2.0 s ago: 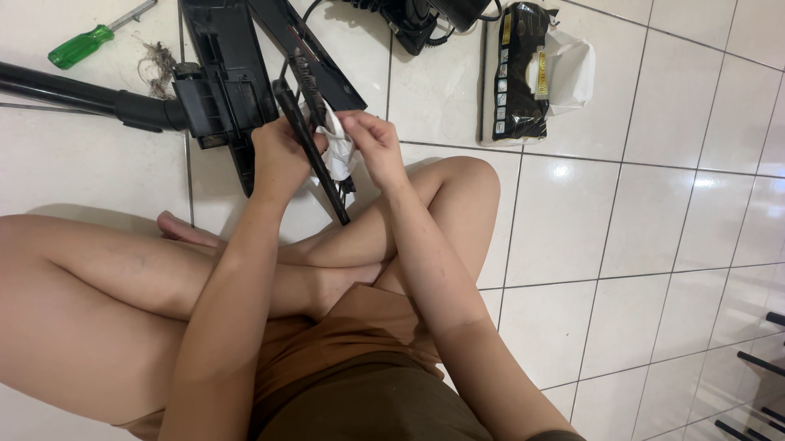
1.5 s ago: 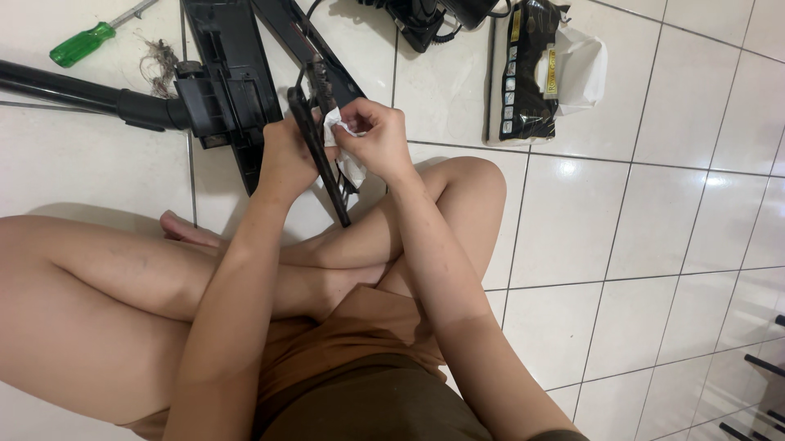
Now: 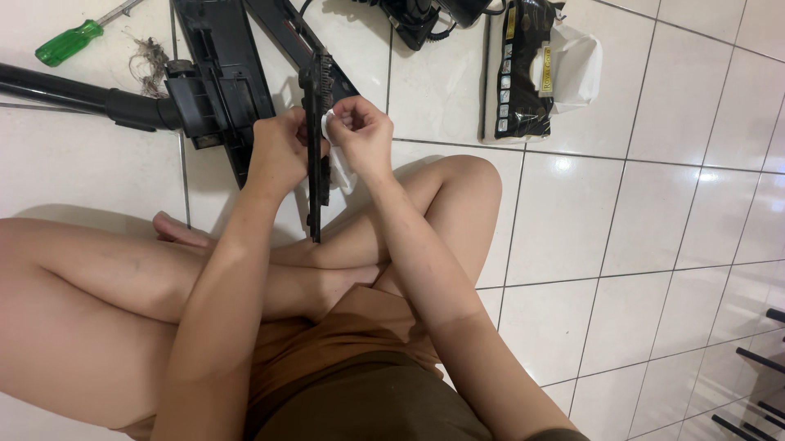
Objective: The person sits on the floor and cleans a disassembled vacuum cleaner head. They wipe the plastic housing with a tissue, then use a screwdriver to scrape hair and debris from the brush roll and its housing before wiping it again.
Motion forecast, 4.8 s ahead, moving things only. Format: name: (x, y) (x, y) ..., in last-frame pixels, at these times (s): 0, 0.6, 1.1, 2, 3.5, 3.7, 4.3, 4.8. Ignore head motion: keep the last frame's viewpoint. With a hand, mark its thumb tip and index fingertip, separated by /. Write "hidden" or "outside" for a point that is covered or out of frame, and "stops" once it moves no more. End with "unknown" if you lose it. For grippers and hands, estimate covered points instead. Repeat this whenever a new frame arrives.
black plastic brush frame: (318, 145) (319, 151) (298, 141) (307, 157) (329, 153) (311, 150) (293, 101) (378, 110)
crumpled white tissue: (337, 153) (332, 156) (353, 157) (332, 125) (346, 187) (335, 169) (341, 134) (341, 134)
left hand: (323, 142)/(318, 128) (318, 144)/(317, 132) (302, 136)/(307, 123) (315, 142)/(310, 132) (325, 144)/(324, 137) (316, 135)/(310, 130) (266, 75)/(276, 85) (158, 80)/(164, 74)
right hand: (330, 117)/(333, 116) (324, 129)/(342, 133) (368, 127)/(377, 125) (332, 144)/(322, 134) (328, 142)/(347, 141) (349, 133)/(353, 131) (404, 156)/(374, 119) (396, 126)/(393, 105)

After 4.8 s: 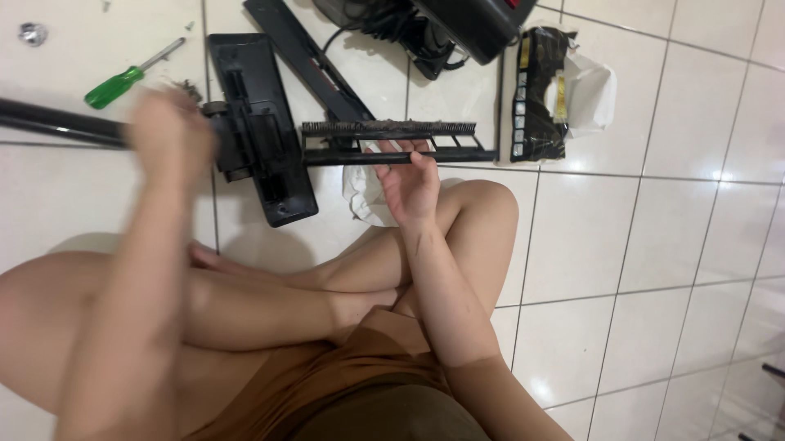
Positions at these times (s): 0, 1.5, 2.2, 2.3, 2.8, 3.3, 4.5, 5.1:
black plastic brush frame: (395, 142) (386, 170) (391, 175) (392, 177) (392, 176) (389, 174) (385, 170) (393, 167)
green-handled screwdriver: (134, 74) (342, 212) (158, 105) (165, 102) (144, 70) (111, 19) (360, 209) (366, 190)
clump of hair and dust: (190, 92) (242, 190) hidden hidden hidden hidden (136, 86) (136, 86)
left hand: (185, 117)/(191, 111) (334, 227)/(332, 222) (180, 134)/(158, 124) (180, 129)/(167, 123) (111, 55)/(83, 43) (137, 42)/(106, 13) (359, 215)/(357, 199) (370, 213)/(363, 191)
right hand: (413, 157)/(409, 136) (393, 162)/(389, 147) (390, 166)/(385, 146) (389, 166)/(385, 144) (389, 167)/(381, 146) (388, 163)/(380, 144) (416, 150)/(383, 145) (409, 151)/(382, 152)

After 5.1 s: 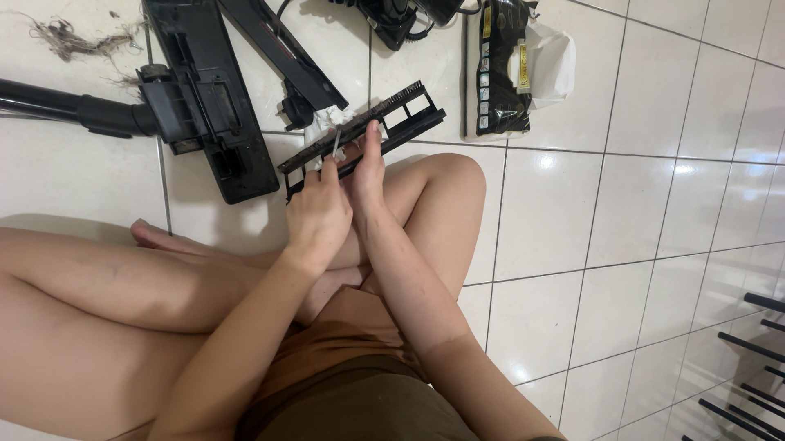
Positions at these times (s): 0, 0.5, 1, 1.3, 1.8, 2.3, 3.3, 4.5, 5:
green-handled screwdriver: (332, 159) (334, 165) (328, 168) (321, 164) (298, 159) (298, 158) (310, 166) (325, 174) (320, 169)
left hand: (339, 185)/(331, 164) (329, 189)/(328, 170) (332, 199)/(324, 173) (326, 196)/(314, 166) (307, 181)/(302, 157) (309, 181)/(306, 159) (310, 188)/(306, 168) (327, 200)/(321, 174) (323, 197)/(315, 171)
right hand: (376, 123)/(350, 126) (386, 125)/(351, 125) (379, 129)/(359, 129) (380, 130)/(361, 130) (382, 134)/(348, 127) (381, 135)/(349, 129) (379, 135)/(363, 131) (383, 134)/(363, 130) (389, 134)/(353, 129)

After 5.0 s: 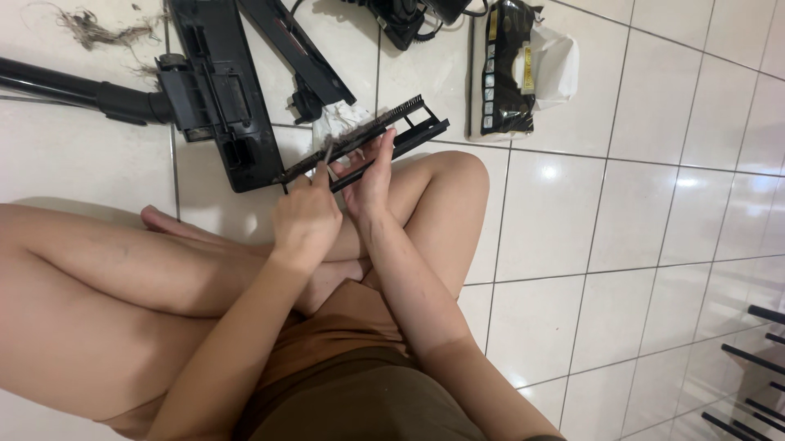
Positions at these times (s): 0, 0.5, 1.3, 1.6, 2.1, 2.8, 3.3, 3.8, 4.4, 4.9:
green-handled screwdriver: (325, 163) (324, 159) (344, 169) (321, 153) (315, 141) (341, 154) (309, 141) (340, 158) stops
left hand: (327, 190)/(321, 164) (327, 187)/(320, 156) (337, 197)/(334, 171) (331, 181)/(324, 154) (329, 173)/(321, 142) (343, 185)/(334, 156) (318, 167)/(314, 140) (339, 190)/(332, 162) stops
right hand: (395, 131)/(358, 126) (397, 142)/(357, 132) (396, 140)/(355, 129) (395, 143)/(353, 131) (390, 147)/(353, 132) (384, 142)/(350, 138) (390, 143)/(355, 129) (384, 141)/(351, 132) stops

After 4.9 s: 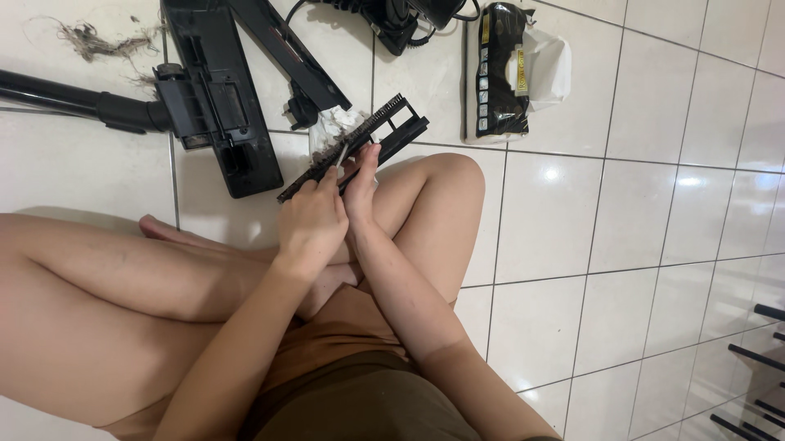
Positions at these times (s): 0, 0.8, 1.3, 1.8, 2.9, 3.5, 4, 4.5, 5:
black plastic brush frame: (355, 154) (356, 159) (353, 149) (354, 152) (359, 155) (361, 153) (365, 149) (365, 144) (374, 143)
green-handled screwdriver: (337, 165) (309, 167) (329, 165) (333, 168) (316, 165) (334, 167) (329, 172) (334, 169) (327, 172)
left hand: (334, 194)/(330, 169) (318, 188)/(314, 162) (330, 191)/(325, 167) (332, 197)/(329, 173) (320, 192)/(314, 165) (335, 196)/(331, 169) (326, 197)/(324, 175) (327, 200)/(327, 176) (331, 185)/(327, 175)
right hand: (377, 144)/(346, 132) (380, 144)/(349, 131) (371, 142)/(343, 134) (375, 143)/(345, 135) (383, 146)/(353, 134) (383, 142)/(353, 133) (392, 138)/(363, 126) (393, 137)/(363, 131) (397, 142)/(373, 127)

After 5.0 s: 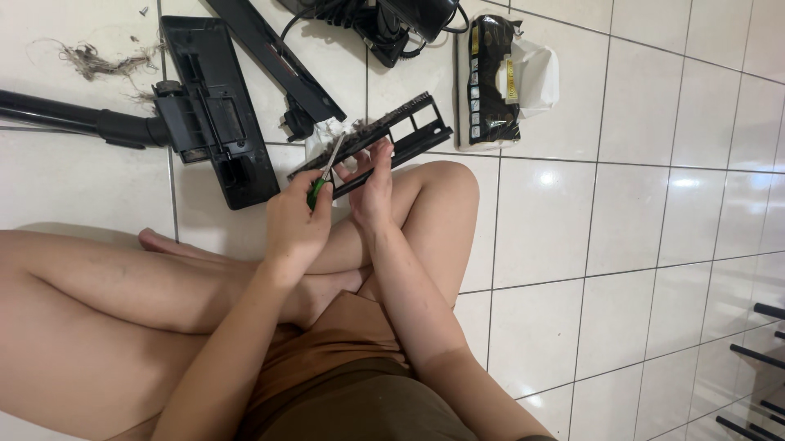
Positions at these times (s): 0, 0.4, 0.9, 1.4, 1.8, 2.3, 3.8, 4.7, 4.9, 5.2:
black plastic brush frame: (369, 147) (362, 152) (357, 149) (353, 150) (353, 153) (347, 154) (355, 150) (357, 151) (358, 149) (354, 162)
green-handled screwdriver: (324, 175) (348, 175) (338, 162) (337, 170) (338, 170) (325, 167) (339, 174) (333, 176) (335, 174) (303, 172)
left hand: (327, 189)/(323, 178) (349, 185)/(347, 172) (344, 167)/(334, 157) (341, 173)/(341, 177) (338, 169)/(337, 163) (329, 168)/(327, 157) (336, 186)/(333, 176) (334, 187)/(329, 178) (338, 187)/(332, 179) (322, 179)/(316, 168)
right hand: (391, 146)/(368, 132) (376, 155)/(357, 138) (358, 159)/(346, 144) (359, 162)/(343, 148) (355, 160)/(337, 151) (352, 165)/(340, 146) (369, 155)/(345, 143) (374, 150)/(344, 146) (373, 148)/(343, 146) (373, 152)/(341, 152)

